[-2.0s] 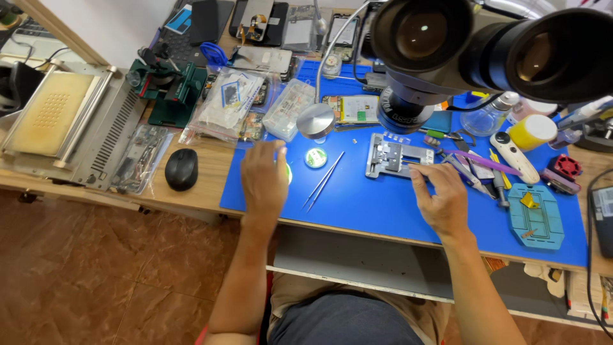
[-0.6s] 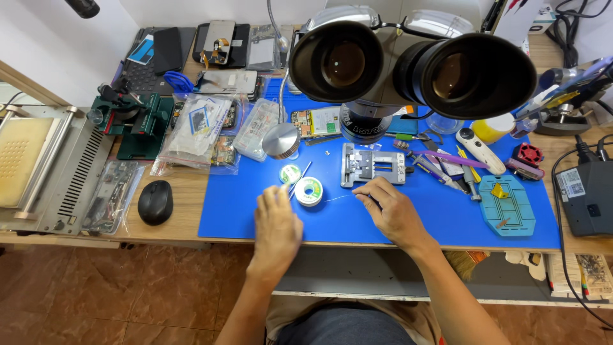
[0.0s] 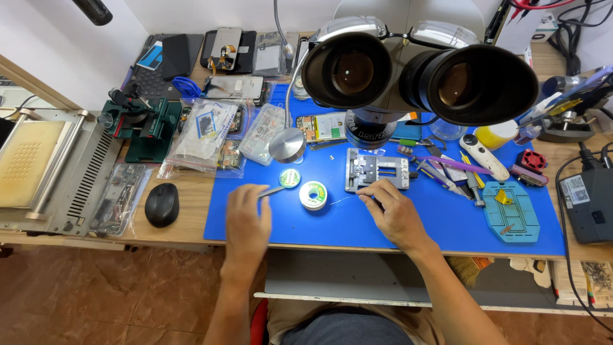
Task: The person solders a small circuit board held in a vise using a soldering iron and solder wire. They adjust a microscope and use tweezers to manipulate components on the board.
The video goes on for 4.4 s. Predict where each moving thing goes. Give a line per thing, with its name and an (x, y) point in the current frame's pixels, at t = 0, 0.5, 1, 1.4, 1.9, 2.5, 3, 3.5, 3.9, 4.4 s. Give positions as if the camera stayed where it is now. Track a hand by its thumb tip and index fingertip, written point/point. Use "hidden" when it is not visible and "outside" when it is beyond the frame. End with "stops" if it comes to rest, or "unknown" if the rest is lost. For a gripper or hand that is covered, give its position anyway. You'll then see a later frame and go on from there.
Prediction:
metal tweezers: (272, 191) (261, 197) stops
left hand: (264, 200)/(269, 190) (349, 193)/(348, 192) (346, 184)/(343, 186) (346, 186)/(343, 188) (345, 187)/(342, 190) (345, 187)/(342, 190) (345, 188)/(342, 190) (345, 188)/(342, 191) (345, 188)/(342, 191) (350, 190)/(348, 190)
right hand: (361, 196)/(358, 195) (446, 146)/(444, 143) outside outside outside outside outside outside (405, 185)/(395, 193) (396, 200)/(387, 210)

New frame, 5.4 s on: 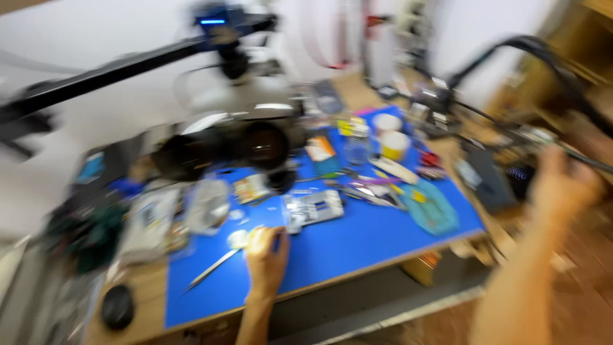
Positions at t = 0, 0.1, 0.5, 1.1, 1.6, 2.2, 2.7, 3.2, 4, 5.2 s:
green and black soldering iron: hidden hidden hidden (413, 197) (357, 212) (338, 220) (346, 215) (329, 213) (320, 210) (314, 213)
left hand: (283, 234)/(283, 232) (282, 235)/(282, 235) (275, 235)/(273, 238) (274, 236)/(272, 239) (276, 236)/(273, 238) (275, 237)/(272, 239) (276, 237)/(274, 242) (276, 227)/(274, 227) (279, 215)/(275, 216) (278, 214)/(274, 216)

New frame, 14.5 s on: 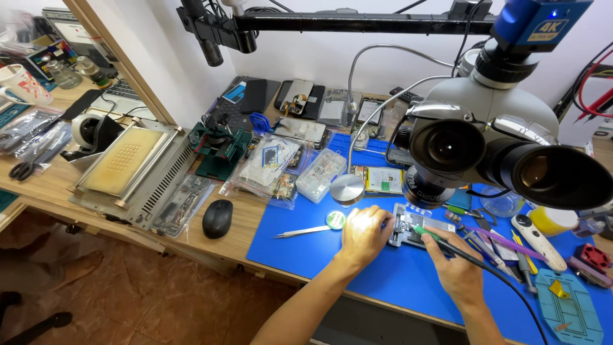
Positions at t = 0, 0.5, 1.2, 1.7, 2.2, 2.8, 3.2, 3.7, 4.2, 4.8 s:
green and black soldering iron: (438, 241) (437, 240) (438, 241) (439, 241) (456, 243) (434, 243) (450, 242) (451, 241) (445, 243) (442, 245)
left hand: (393, 220)/(389, 221) (391, 218)/(388, 221) (392, 218)/(389, 221) (393, 219)/(389, 221) (393, 217)/(388, 223) (411, 226)/(408, 226) (405, 222)/(401, 224) (397, 222)/(395, 223) stops
right hand: (424, 239)/(425, 229) (423, 238)/(425, 229) (425, 239)/(426, 230) (426, 238)/(427, 230) (443, 234)/(442, 227) (414, 236)/(419, 225) (435, 230)/(435, 220) (437, 229)/(441, 229) (429, 232)/(436, 231) (428, 233)/(436, 234)

